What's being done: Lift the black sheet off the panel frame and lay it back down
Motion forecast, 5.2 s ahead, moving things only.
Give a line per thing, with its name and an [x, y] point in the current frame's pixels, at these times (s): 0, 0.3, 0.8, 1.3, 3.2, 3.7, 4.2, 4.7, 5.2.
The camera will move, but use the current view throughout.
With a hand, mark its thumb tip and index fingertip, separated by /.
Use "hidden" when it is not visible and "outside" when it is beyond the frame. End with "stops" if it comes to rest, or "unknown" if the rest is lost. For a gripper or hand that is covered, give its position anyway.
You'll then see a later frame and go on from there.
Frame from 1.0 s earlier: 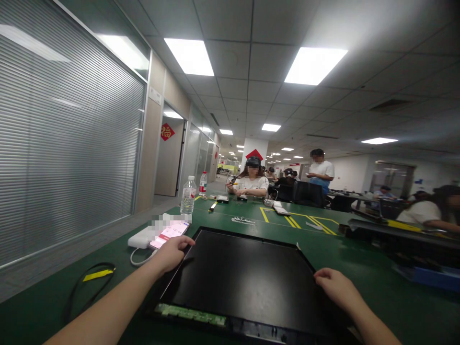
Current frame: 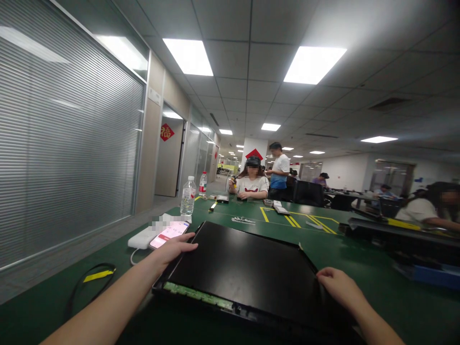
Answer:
thin black sheet: [252, 268] [250, 271] [249, 265] [250, 264] hidden hidden [362, 260] [351, 262] [349, 262]
left hand: [199, 243]/[195, 234] [199, 249]/[201, 237] [199, 245]/[200, 233] [200, 245]/[200, 231] [199, 232]/[202, 231] [206, 260]/[206, 248] [202, 264]/[206, 254] [202, 267]/[206, 257] [202, 269]/[206, 259]

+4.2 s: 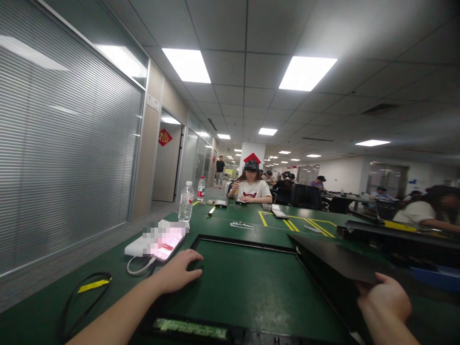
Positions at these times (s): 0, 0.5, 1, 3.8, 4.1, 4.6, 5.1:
thin black sheet: [356, 264] [346, 266] [345, 265] [256, 252] [252, 254] [246, 259] [245, 262]
left hand: [201, 271]/[205, 261] [201, 273]/[205, 264] [201, 276]/[205, 266] [192, 240]/[193, 232] [191, 242]/[192, 233] [190, 243]/[194, 238] [192, 244]/[194, 236]
right hand: [368, 279]/[380, 278] [355, 283]/[368, 285] [352, 283]/[364, 283] unknown

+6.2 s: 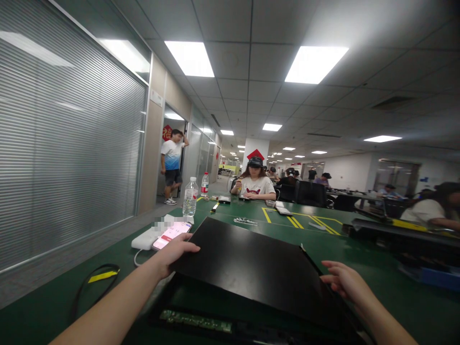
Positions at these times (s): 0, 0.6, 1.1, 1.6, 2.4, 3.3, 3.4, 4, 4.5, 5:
thin black sheet: [252, 264] [252, 265] [252, 268] [253, 269] [255, 269] [255, 270] [254, 271] [254, 276] stops
left hand: [200, 248]/[198, 238] [200, 250]/[200, 241] [202, 252]/[201, 244] [203, 254]/[202, 245] [206, 250]/[207, 247] [208, 249]/[208, 243] [208, 248]/[208, 244] [205, 257]/[204, 256] [200, 260]/[200, 259] [200, 261]/[199, 259]
right hand: [327, 270]/[322, 262] [329, 270]/[323, 264] [330, 268]/[324, 264] [328, 269]/[323, 267] [330, 274]/[325, 274] stops

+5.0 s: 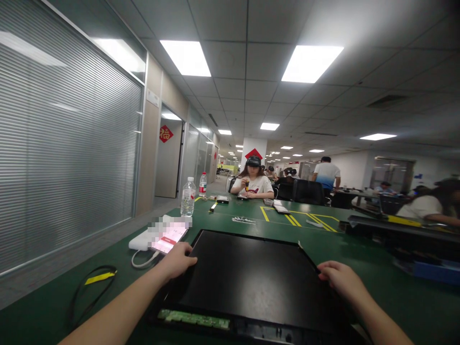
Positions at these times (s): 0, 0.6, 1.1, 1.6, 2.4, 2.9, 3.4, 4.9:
thin black sheet: [248, 275] [248, 274] [247, 274] [247, 274] [246, 274] [249, 270] [250, 267] [252, 266]
left hand: [195, 258]/[195, 257] [193, 259]/[193, 258] [193, 258]/[193, 257] [194, 258]/[192, 256] [187, 256]/[186, 258] [185, 251]/[192, 249] [189, 244]/[190, 239] [197, 250]/[198, 236]

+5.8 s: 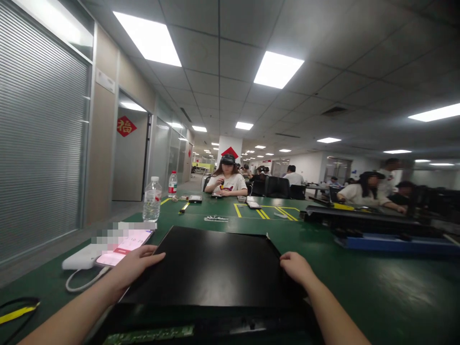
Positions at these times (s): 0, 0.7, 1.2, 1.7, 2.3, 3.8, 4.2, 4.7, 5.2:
thin black sheet: [217, 263] [225, 259] [221, 246] [239, 244] [305, 235] [300, 240] [270, 241] [222, 242] [211, 253]
left hand: [170, 254]/[166, 251] [176, 244]/[174, 240] [160, 236]/[159, 230] unknown
right hand: [284, 264]/[279, 263] [289, 258]/[285, 258] [289, 235]/[276, 232] [291, 238]/[286, 237] [318, 243]/[325, 245] [305, 249]/[315, 247] unknown

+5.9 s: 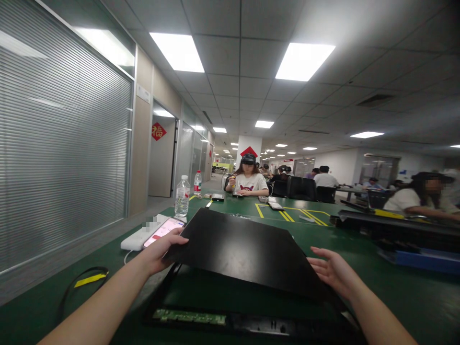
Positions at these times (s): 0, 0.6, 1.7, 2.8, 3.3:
thin black sheet: [245, 248] [244, 253] [242, 257] stops
left hand: [190, 241]/[191, 230] [192, 242]/[189, 237] [196, 247]/[194, 245] [196, 249]/[198, 241] [196, 247]/[194, 237]

